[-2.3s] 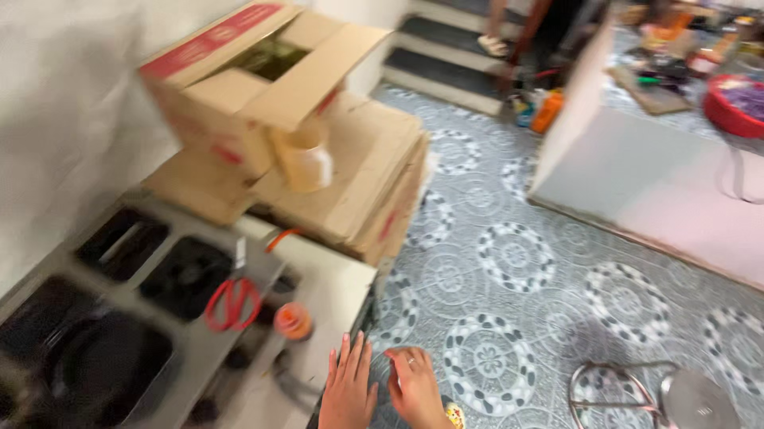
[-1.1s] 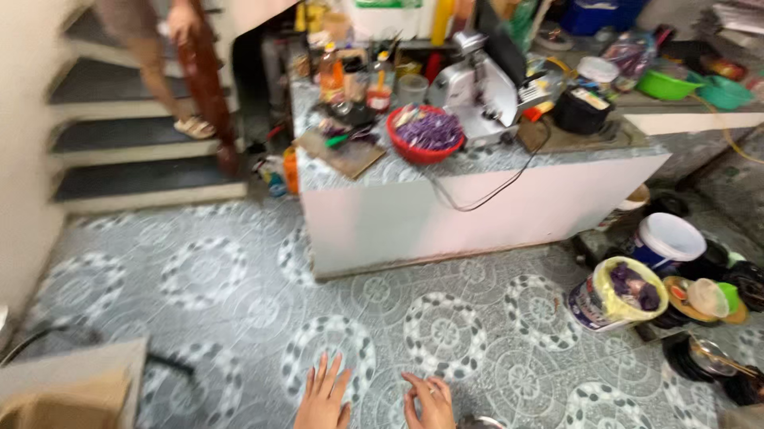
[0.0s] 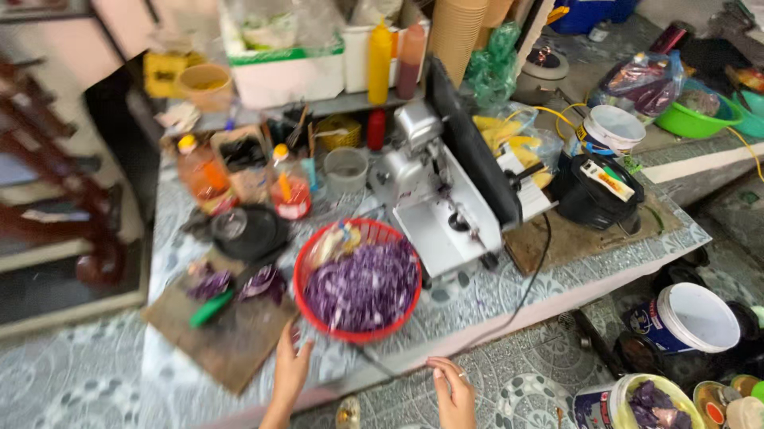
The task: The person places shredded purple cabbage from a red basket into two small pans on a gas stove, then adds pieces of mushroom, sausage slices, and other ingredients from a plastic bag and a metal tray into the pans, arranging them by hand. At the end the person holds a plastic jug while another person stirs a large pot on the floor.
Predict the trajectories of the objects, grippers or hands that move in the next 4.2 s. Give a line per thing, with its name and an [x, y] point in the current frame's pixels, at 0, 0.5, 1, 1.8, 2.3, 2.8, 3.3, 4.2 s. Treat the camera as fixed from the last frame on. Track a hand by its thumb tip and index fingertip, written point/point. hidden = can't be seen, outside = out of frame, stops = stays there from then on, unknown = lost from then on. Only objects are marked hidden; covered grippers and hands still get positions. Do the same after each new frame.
red basket of shredded cabbage: [357, 280] [361, 287] [364, 304] outside outside hidden hidden hidden
left hand: [310, 335]/[289, 315] [311, 317]/[301, 305] [309, 339]/[298, 326] outside outside outside outside unknown
right hand: [438, 369]/[432, 363] [427, 285]/[427, 286] [443, 300]/[434, 293] [353, 398]/[337, 399] outside outside outside outside

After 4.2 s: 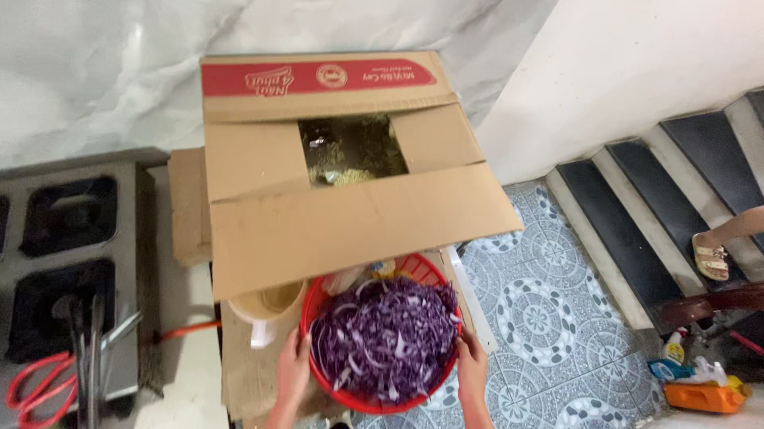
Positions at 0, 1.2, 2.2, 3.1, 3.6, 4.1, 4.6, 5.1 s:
red basket of shredded cabbage: [381, 331] [363, 335] stops
left hand: [306, 336]/[303, 323] outside outside outside outside outside outside outside
right hand: [458, 340]/[458, 326] outside outside outside outside outside outside outside/[361, 399]

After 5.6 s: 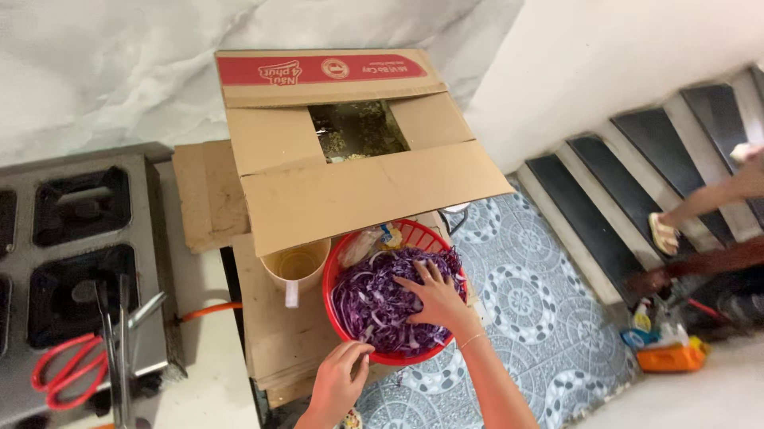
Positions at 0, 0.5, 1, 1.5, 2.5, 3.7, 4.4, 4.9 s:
handful of shredded purple cabbage: hidden hidden hidden hidden [397, 214] outside outside outside
left hand: [366, 356]/[368, 349] [363, 342]/[364, 335] [359, 345]/[360, 338] [358, 347]/[359, 340] [324, 362]/[325, 354] outside outside outside
right hand: [411, 322]/[397, 277] [423, 281]/[409, 268] [402, 306]/[381, 272] [409, 265]/[401, 255] [403, 211]/[392, 196] outside outside outside

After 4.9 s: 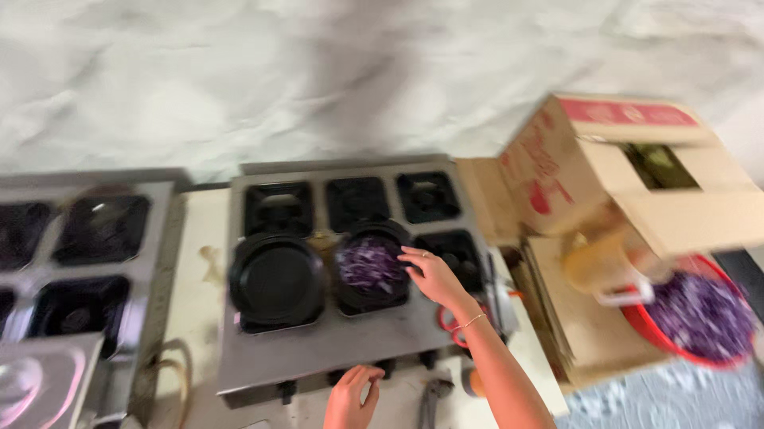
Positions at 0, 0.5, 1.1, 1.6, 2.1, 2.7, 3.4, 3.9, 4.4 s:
handful of shredded purple cabbage: hidden hidden hidden hidden hidden hidden hidden [703, 273] [723, 255]
left hand: [376, 382]/[379, 372] outside [681, 413]/[681, 406] [680, 375]/[679, 369] [710, 355]/[706, 348] [708, 356]/[703, 350] [711, 362]/[707, 355] [703, 367]/[699, 359] [650, 379]/[648, 372]
right hand: [410, 271]/[402, 262] [662, 390]/[675, 360] [711, 361]/[720, 332] [672, 334]/[678, 290] [689, 303]/[686, 285] [754, 270]/[756, 259] [664, 304]/[665, 279] [707, 278]/[705, 265] [739, 258]/[736, 240]

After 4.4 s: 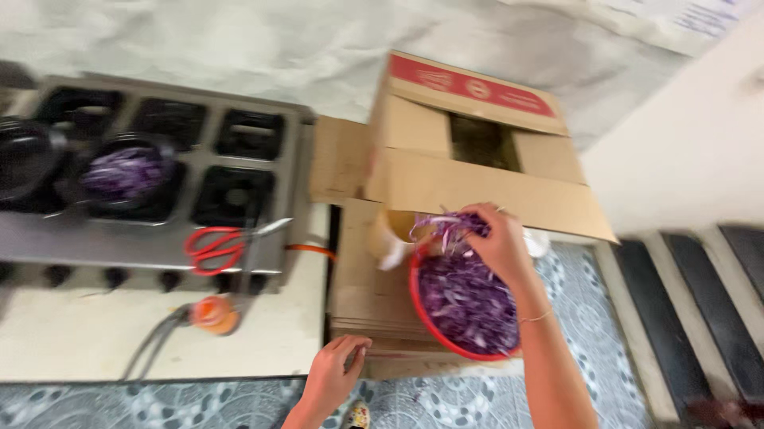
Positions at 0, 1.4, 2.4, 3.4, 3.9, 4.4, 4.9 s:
handful of shredded purple cabbage: [450, 228] [2, 150] outside hidden hidden hidden hidden
left hand: [364, 349]/[367, 343] [23, 297]/[30, 282] outside outside/[311, 428] [407, 336]/[418, 316] [455, 264]/[455, 249] [463, 255]/[465, 246]
right hand: [465, 233]/[464, 213] [57, 165]/[57, 142] [57, 203]/[53, 198] outside [441, 387]/[443, 381] [478, 267]/[477, 259] [456, 266]/[455, 255]

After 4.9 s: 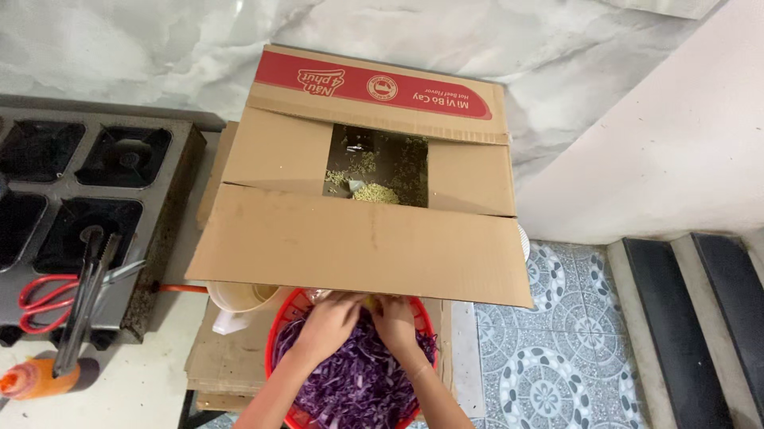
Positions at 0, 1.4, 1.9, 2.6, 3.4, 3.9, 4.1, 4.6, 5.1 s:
yellow corn cob slice: hidden hidden [356, 310] outside outside outside outside stops
yellow corn cob slice: hidden [407, 318] [394, 316] outside outside outside outside outside outside
left hand: [357, 308]/[365, 294] [380, 293]/[386, 277] [350, 327]/[350, 295] outside outside outside outside outside outside
right hand: [374, 307]/[376, 293] [411, 325]/[414, 312] [405, 328]/[407, 310] [6, 408]/[6, 390] outside outside outside outside outside

